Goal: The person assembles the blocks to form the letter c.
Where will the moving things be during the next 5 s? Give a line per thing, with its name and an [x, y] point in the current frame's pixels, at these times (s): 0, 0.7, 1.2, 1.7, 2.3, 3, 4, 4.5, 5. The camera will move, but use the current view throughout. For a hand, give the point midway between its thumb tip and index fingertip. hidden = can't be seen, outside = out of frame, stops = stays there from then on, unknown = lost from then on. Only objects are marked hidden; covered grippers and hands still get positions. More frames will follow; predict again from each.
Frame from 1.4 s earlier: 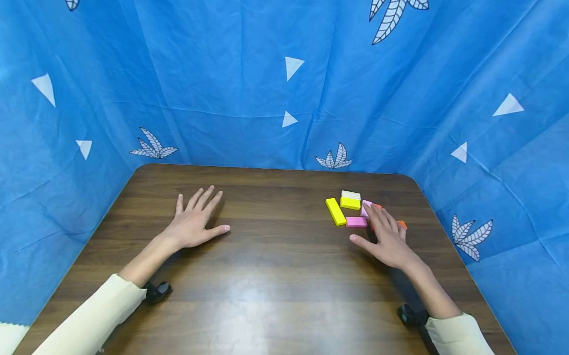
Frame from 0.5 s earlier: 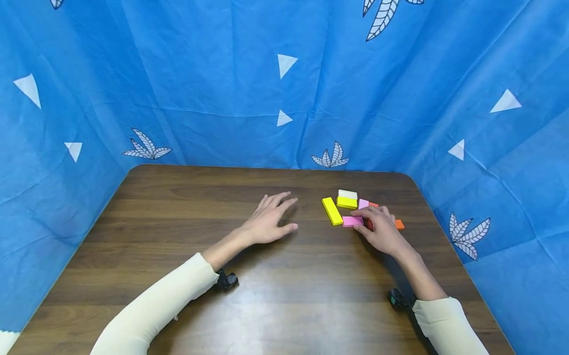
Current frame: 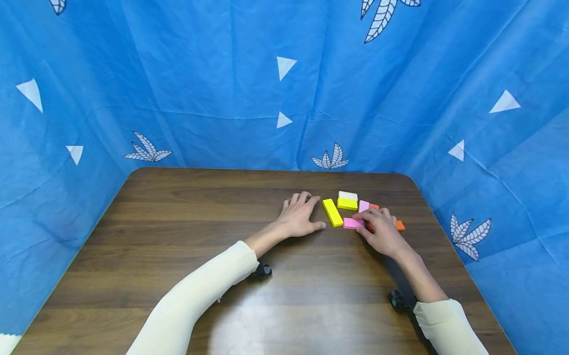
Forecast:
long yellow block: [333, 213] [334, 212] [333, 212] [319, 208] [288, 209] [263, 213] [241, 213] stops
pink block: [354, 224] [353, 224] [352, 224] [345, 218] [326, 210] [308, 200] [290, 195] [289, 193] [281, 193]
left hand: [322, 211] [334, 213] [333, 214] [318, 209] [288, 211] [262, 214] [238, 213] stops
right hand: [356, 226] [356, 226] [354, 226] [346, 220] [327, 212] [308, 201] [291, 195] [290, 192] [282, 192]

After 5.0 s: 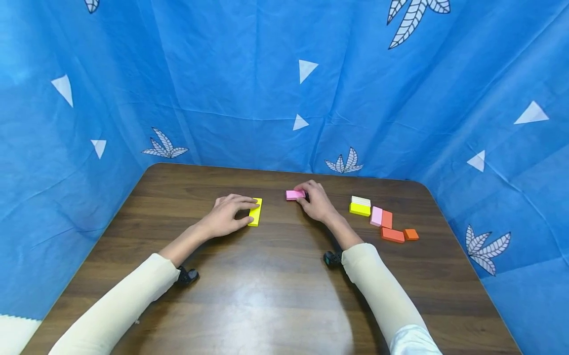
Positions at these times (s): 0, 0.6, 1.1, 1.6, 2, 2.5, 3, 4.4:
pink block: [295, 195] [289, 193] [280, 193] [276, 192] [271, 191] stops
right hand: [296, 194] [289, 193] [280, 192] [275, 190] [270, 191] [265, 193] [266, 192] [332, 204]

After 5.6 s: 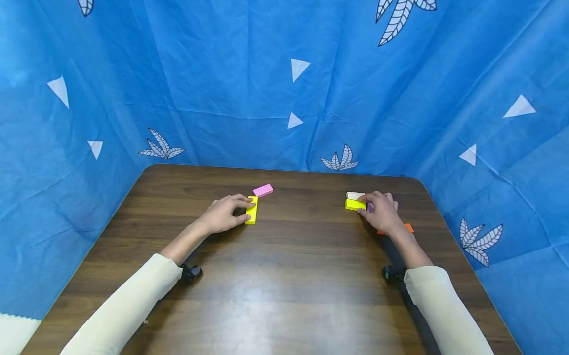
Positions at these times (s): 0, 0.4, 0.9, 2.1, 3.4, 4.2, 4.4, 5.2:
short yellow block: [355, 205] [355, 205] [353, 203] [333, 197] [315, 192] [298, 190] [295, 191] [289, 189]
right hand: [360, 206] [359, 206] [357, 204] [337, 198] [317, 192] [301, 190] [298, 190] [291, 188]

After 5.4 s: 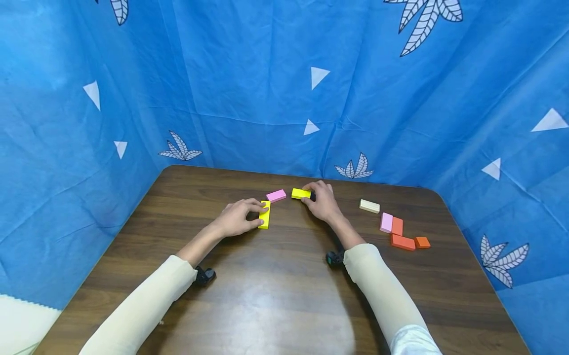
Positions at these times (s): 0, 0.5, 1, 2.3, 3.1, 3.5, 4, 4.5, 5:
right hand: [303, 193] [300, 192] [298, 193] [307, 195] [371, 204] stops

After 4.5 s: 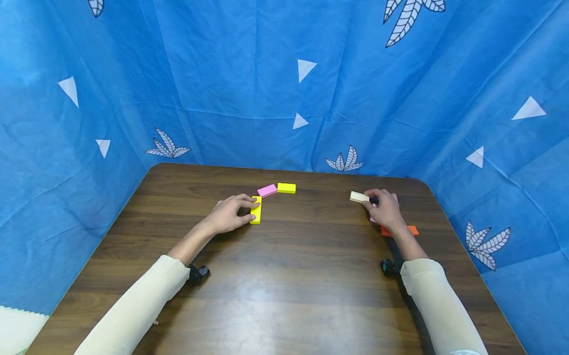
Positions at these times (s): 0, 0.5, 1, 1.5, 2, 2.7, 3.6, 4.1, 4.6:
cream block: [359, 197] [358, 197] [353, 194] [350, 195] [342, 193] [332, 191] [320, 192] [314, 193] [311, 192]
right hand: [367, 198] [365, 198] [361, 196] [357, 196] [348, 195] [338, 193] [325, 194] [320, 194] [317, 193]

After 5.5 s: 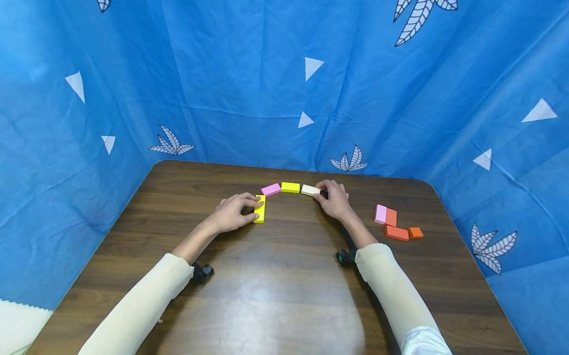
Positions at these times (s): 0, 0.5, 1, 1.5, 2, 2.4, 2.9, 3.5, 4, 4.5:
right hand: [316, 191] [314, 191] [313, 192] [315, 192] [332, 200] [355, 209] [384, 216] [380, 215] [385, 218] [386, 221]

